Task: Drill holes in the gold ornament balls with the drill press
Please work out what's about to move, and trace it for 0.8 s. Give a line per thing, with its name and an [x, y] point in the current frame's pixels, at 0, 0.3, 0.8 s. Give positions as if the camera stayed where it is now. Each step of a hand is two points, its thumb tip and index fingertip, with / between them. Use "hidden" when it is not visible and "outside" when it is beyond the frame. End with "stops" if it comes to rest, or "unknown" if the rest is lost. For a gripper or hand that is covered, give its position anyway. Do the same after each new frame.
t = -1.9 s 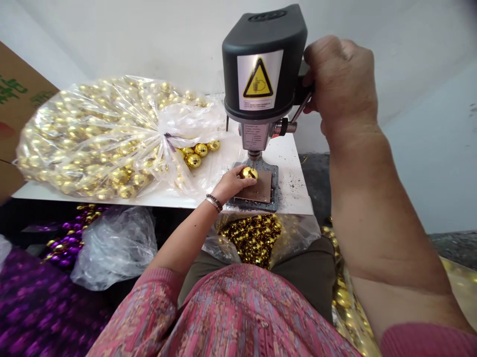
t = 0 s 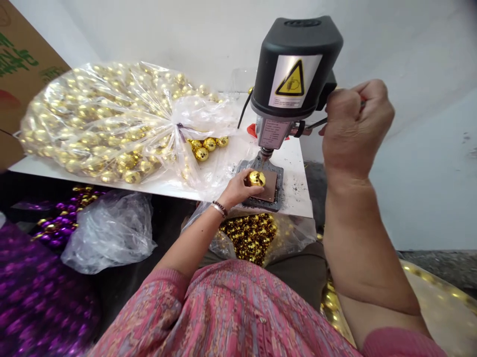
left hand: [264, 191]/[260, 175] [231, 166]/[230, 157] [210, 149]/[211, 156]
right hand: [339, 87]/[335, 105] [329, 101]/[335, 111] [335, 100]/[334, 120]

